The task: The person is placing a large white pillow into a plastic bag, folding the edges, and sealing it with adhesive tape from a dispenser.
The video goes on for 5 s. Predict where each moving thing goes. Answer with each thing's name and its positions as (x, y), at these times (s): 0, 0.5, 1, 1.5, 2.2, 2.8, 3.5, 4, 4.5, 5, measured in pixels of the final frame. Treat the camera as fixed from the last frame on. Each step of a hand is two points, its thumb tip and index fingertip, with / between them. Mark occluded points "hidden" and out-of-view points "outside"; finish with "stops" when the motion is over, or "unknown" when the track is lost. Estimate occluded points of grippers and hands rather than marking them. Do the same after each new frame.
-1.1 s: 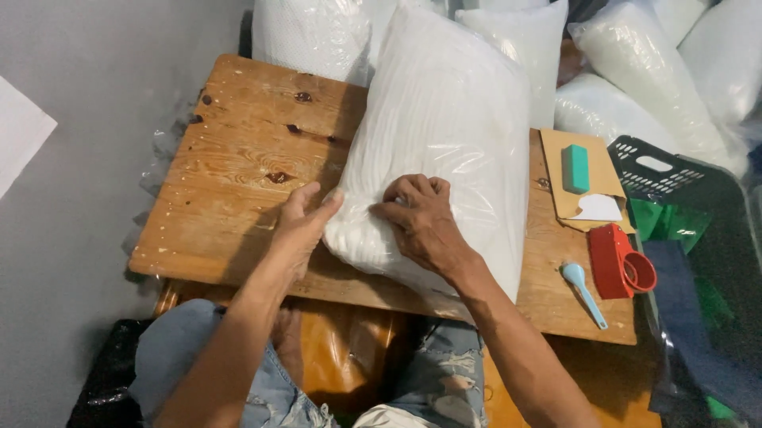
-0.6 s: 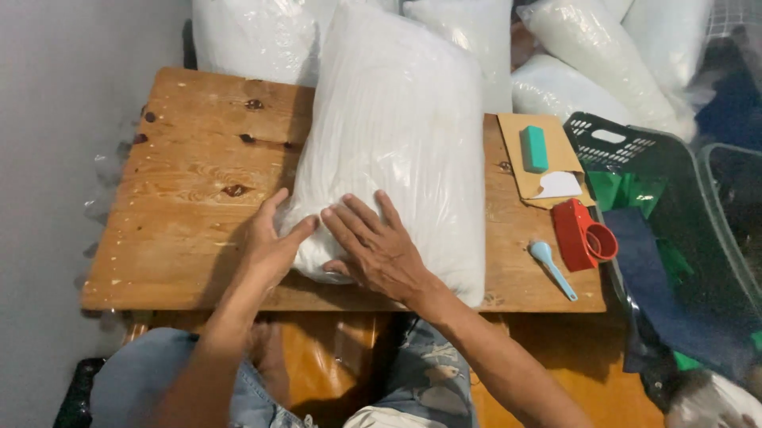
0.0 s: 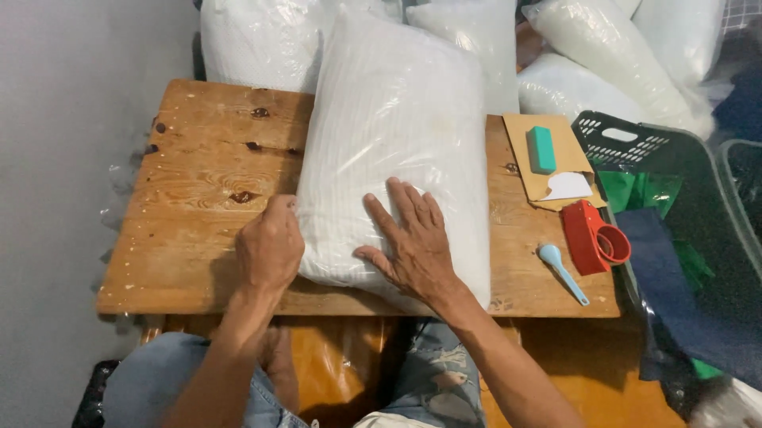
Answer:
left hand: (288, 212)/(293, 204) (231, 240)/(234, 235) (250, 286)/(234, 284) (215, 296)/(222, 287) (207, 318)/(229, 300) (221, 308)/(220, 312) (247, 327)/(244, 327) (194, 344)/(179, 326) (231, 317)/(238, 320) (265, 329)/(227, 330)
right hand: (354, 251)/(368, 197) (360, 246)/(378, 193) (429, 275)/(469, 240) (470, 289)/(481, 268) (466, 297)/(504, 258) (263, 300)/(260, 294) (276, 297)/(270, 294) (282, 285)/(291, 296) (277, 302)/(267, 301) (275, 299)/(272, 305)

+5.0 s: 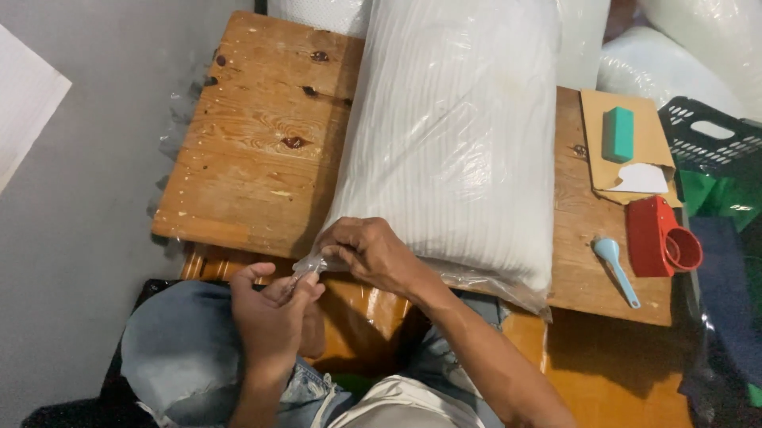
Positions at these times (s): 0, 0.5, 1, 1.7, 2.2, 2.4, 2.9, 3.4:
small piece of clear tape: (305, 270) (323, 323) (371, 325) (424, 334) (464, 324) (493, 316) (467, 339) (475, 345)
left hand: (312, 275)/(276, 270) (325, 336)/(311, 331) (361, 337)/(350, 314) (406, 319)/(390, 309) (438, 345)/(420, 315) (442, 340)/(423, 318) (456, 342)/(444, 325) (467, 359)/(465, 349)
right hand: (327, 247)/(323, 253) (318, 239)/(309, 217) (381, 313)/(381, 318) (440, 330)/(436, 328) (485, 324)/(483, 328) (508, 320)/(508, 324) (497, 335)/(495, 329) (501, 335)/(496, 330)

